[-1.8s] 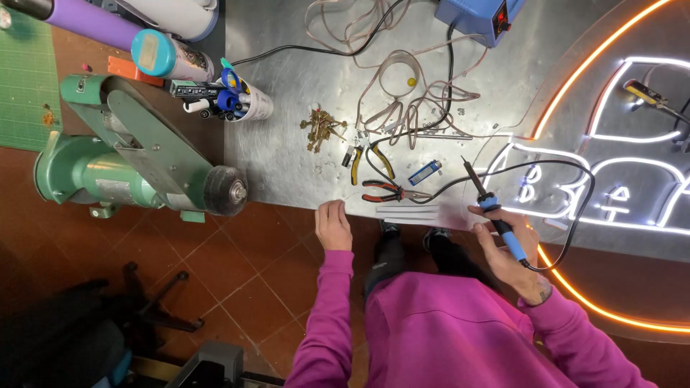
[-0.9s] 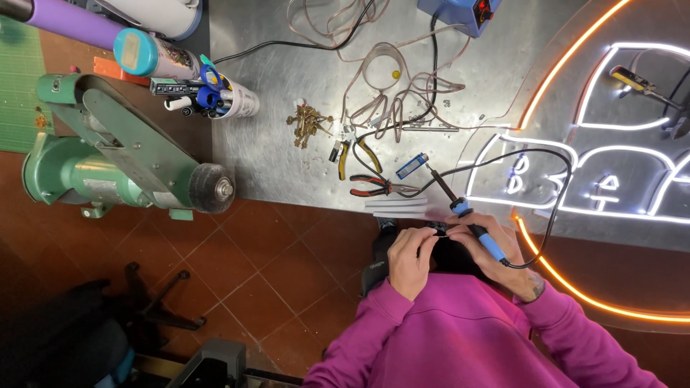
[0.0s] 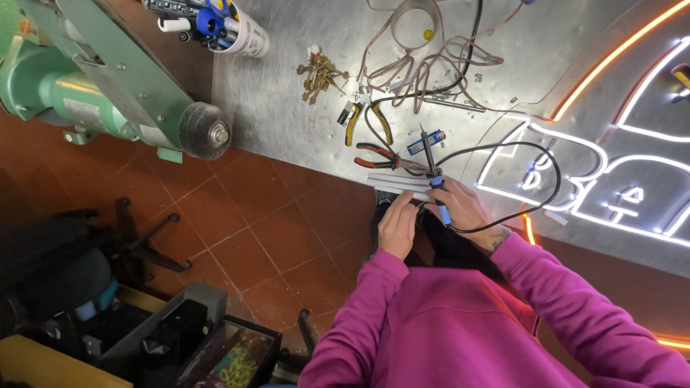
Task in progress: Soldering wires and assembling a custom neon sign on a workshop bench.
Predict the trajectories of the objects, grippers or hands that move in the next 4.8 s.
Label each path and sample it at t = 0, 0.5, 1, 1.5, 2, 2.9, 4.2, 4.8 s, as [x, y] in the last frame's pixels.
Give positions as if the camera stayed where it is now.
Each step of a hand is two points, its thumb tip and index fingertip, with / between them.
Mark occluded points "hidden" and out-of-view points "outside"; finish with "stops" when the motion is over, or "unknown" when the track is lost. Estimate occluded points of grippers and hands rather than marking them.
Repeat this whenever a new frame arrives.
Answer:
blue soldering iron: [438, 185] [435, 178] [437, 176] [469, 185] [441, 175] stops
right hand: [426, 201]/[427, 188] [427, 197]/[427, 184] [426, 199]/[426, 182] [448, 200]/[456, 189] [430, 190]/[432, 179] [430, 191]/[431, 180] [428, 199]/[433, 182] [428, 197]/[434, 181]

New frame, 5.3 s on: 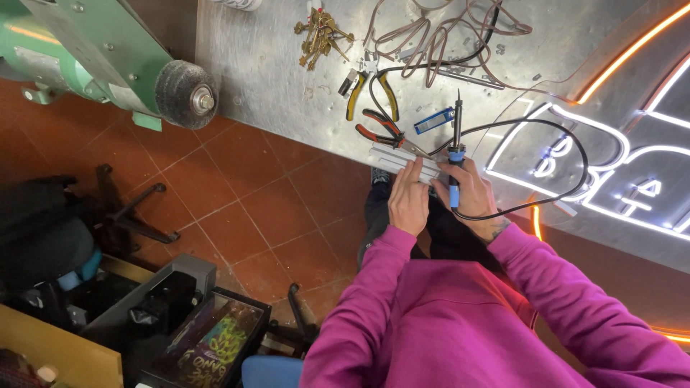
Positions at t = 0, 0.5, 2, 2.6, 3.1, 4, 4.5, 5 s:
blue soldering iron: [456, 157] [453, 157] [505, 194] stops
left hand: [429, 183]/[424, 186] [435, 189]/[428, 194] [444, 187]/[437, 195] [445, 187]/[437, 195] [445, 186]/[437, 194] [445, 186]/[437, 194] [448, 183]/[440, 191] [451, 183]/[441, 191]
right hand: [435, 179]/[442, 161] [434, 178]/[439, 162] [521, 185]/[505, 185] [514, 186]/[498, 185] stops

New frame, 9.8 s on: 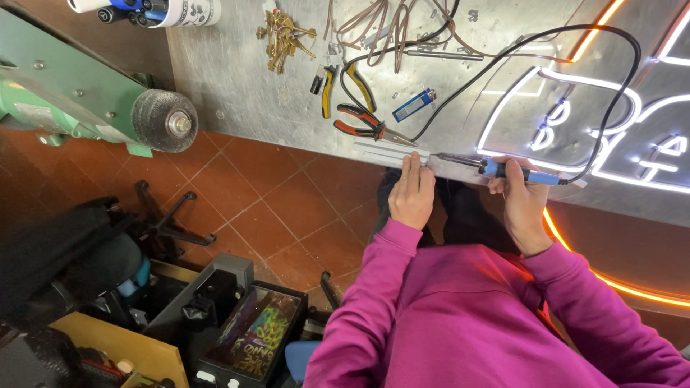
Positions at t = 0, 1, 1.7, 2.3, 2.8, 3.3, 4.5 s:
blue soldering iron: [496, 169] [520, 166] [575, 163] [567, 149] [558, 133] [578, 139] outside
bunch of short white LED strips: [391, 154] [393, 155] [395, 150] [395, 150] [420, 146] [427, 146] [397, 146]
left hand: [429, 163]/[422, 169] [427, 165]/[422, 172] [370, 156]/[371, 157] [323, 125]/[317, 117] [415, 156]/[425, 144] [414, 158]/[425, 139] [384, 158]/[394, 134]
right hand: [514, 163]/[499, 158] [542, 161]/[525, 158] [622, 161]/[592, 148] [612, 144]/[585, 133] [609, 123]/[582, 113] [637, 138]/[600, 124] outside

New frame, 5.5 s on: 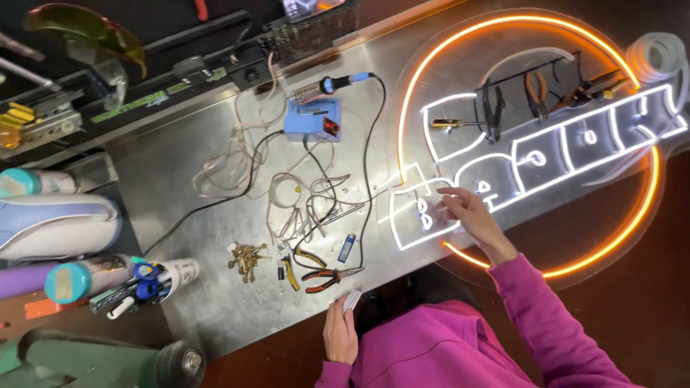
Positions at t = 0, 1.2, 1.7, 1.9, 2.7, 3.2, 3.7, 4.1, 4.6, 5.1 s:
bunch of short white LED strips: [351, 302] [438, 278] [444, 279] [445, 281] [448, 285] [446, 289] [442, 290] stops
black-handled cutters: [493, 112] [493, 112] [493, 112] [496, 108] [514, 109] [402, 91] [381, 99] stops
yellow and black screwdriver: [453, 124] [453, 124] [453, 124] [453, 124] [453, 124] [453, 124] [453, 124] [457, 125] [474, 96] [469, 114]
left hand: [350, 311]/[347, 296] [446, 281]/[430, 273] [451, 282]/[437, 274] [451, 284]/[437, 276] [454, 287]/[441, 279] [453, 291]/[439, 283] [451, 292]/[436, 285] [451, 292]/[437, 284] [450, 293]/[437, 287] [449, 296]/[435, 290]
right hand: [446, 200]/[438, 191] [535, 120]/[531, 112] [535, 112]/[534, 95] [513, 119]/[530, 86] [548, 116]/[538, 102] [429, 104]/[420, 90] [447, 103]/[441, 93] [486, 115]/[480, 99] [501, 90]/[494, 77] [485, 113]/[483, 111]

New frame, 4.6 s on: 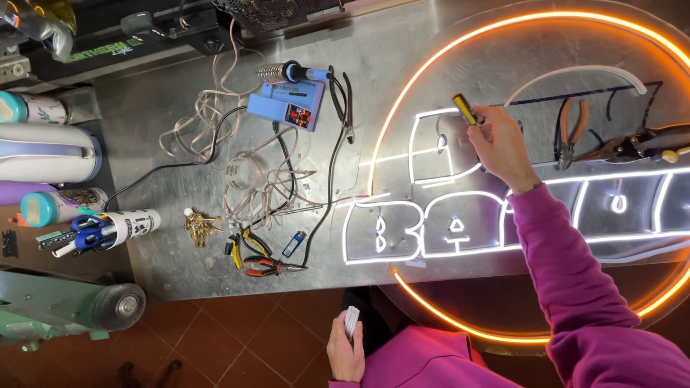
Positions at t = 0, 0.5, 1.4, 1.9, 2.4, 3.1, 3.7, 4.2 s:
bunch of short white LED strips: [351, 321] [350, 323] [349, 324] [347, 322] [343, 321] [404, 271] [441, 274] [387, 265]
yellow and black screwdriver: [470, 115] [463, 132] [463, 130] [454, 113] [362, 76] stops
left hand: [358, 324]/[350, 313] [357, 326]/[348, 315] [356, 328]/[347, 315] [354, 326]/[347, 314] [352, 324]/[343, 312] [404, 277]/[404, 267] [434, 282]/[429, 268] [370, 287]/[371, 276]
right hand: [473, 132]/[472, 113] [460, 148]/[458, 144] [449, 148]/[459, 139] [448, 125]/[441, 123] [378, 88]/[380, 65] [410, 280]/[401, 261] [439, 276]/[435, 265] [401, 247]/[402, 239]

